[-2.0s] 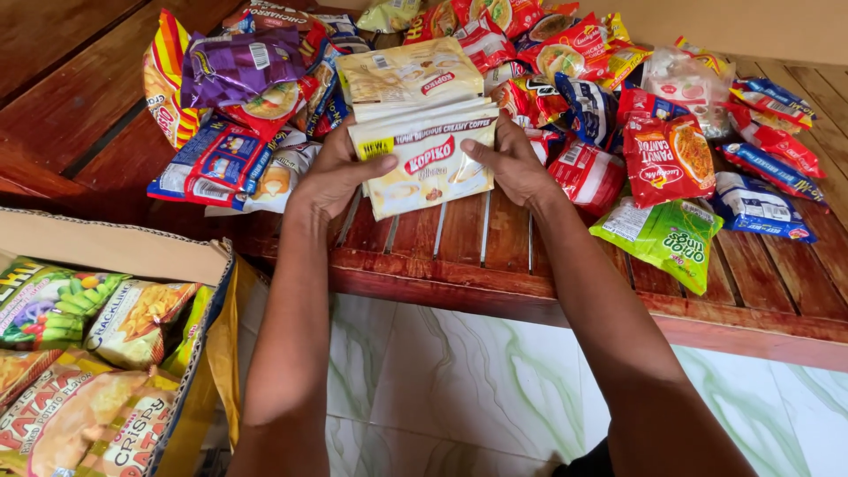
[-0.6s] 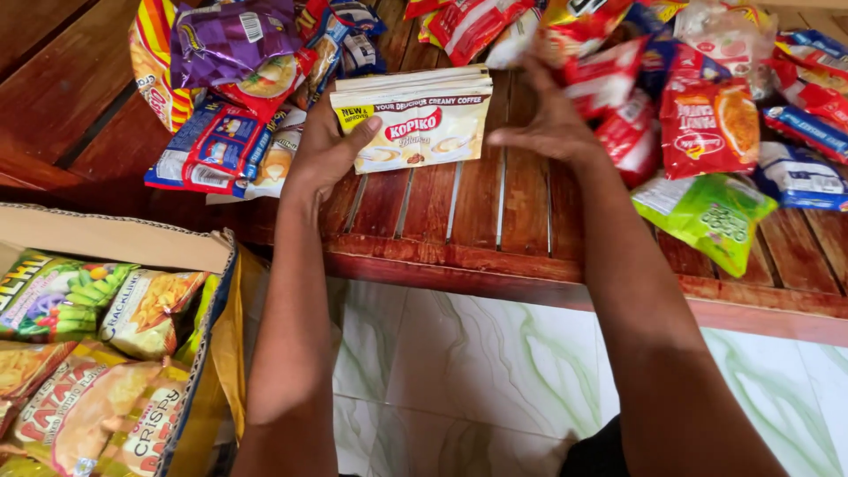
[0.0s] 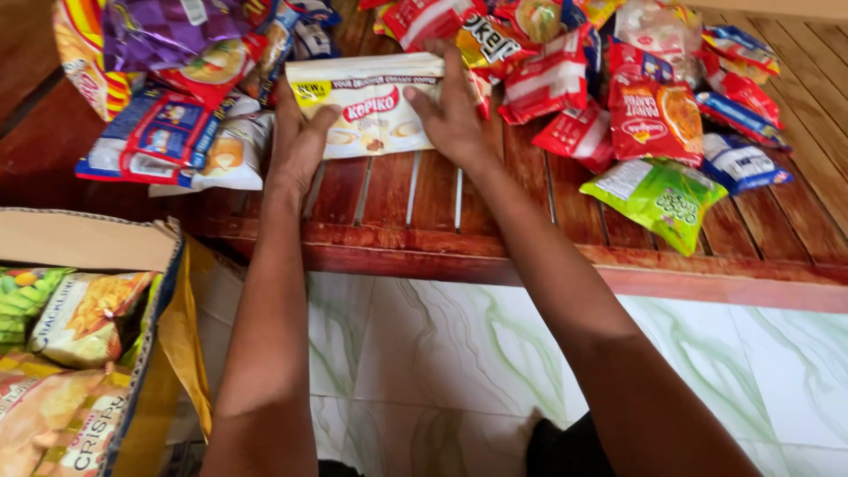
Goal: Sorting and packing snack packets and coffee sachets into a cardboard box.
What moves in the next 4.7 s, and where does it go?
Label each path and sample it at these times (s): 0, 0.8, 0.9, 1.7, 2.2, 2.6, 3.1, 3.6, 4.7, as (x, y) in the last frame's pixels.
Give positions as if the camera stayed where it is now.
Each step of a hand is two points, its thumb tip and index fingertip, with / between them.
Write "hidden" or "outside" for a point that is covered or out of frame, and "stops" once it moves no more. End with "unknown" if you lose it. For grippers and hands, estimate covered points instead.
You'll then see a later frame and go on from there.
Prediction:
stack of Kopiko Blanca coffee sachets: (367, 106) (360, 106) (363, 99) (368, 105) (370, 106) (369, 112) (372, 142) (380, 113) (399, 106)
left hand: (336, 105)/(302, 65) (322, 114)/(294, 78) (324, 115)/(296, 80) (339, 142)/(294, 82) (334, 156)/(290, 97) (333, 141)/(273, 80) (342, 177)/(324, 130) (337, 125)/(311, 118) (303, 127)/(312, 118)
right hand: (400, 90)/(426, 36) (405, 110)/(444, 46) (409, 108)/(444, 50) (405, 134)/(450, 59) (403, 137)/(445, 65) (406, 140)/(418, 85) (417, 178)/(406, 123) (417, 105)/(427, 87) (452, 74)/(433, 84)

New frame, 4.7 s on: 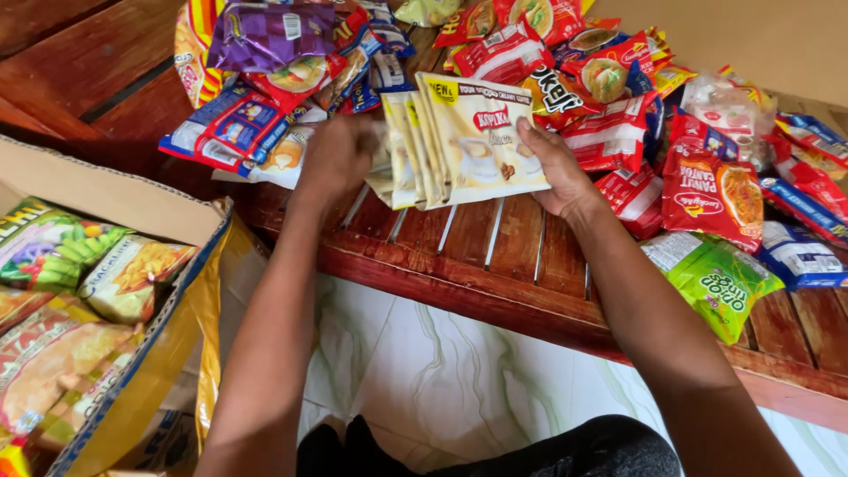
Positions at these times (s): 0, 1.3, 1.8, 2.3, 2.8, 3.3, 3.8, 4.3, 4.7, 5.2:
stack of Kopiko Blanca coffee sachets: (464, 143) (457, 153) (452, 157) (465, 145) (461, 148) (463, 142) (473, 174) (455, 142) (453, 156) (458, 133)
left hand: (371, 148)/(381, 141) (433, 165)/(358, 61) (428, 185)/(384, 111) (452, 180)/(430, 132) (449, 177)/(400, 116) (441, 200)/(395, 107) (437, 215)/(371, 96) (430, 173)/(368, 92) (424, 179)/(362, 77) (436, 162)/(387, 91)
right hand: (521, 121)/(500, 127) (490, 154)/(530, 73) (485, 164)/(500, 115) (503, 141)/(542, 91) (487, 157)/(536, 97) (477, 191)/(505, 118) (509, 144)/(519, 97) (490, 158)/(515, 107) (491, 168)/(552, 72) (483, 154)/(533, 92)

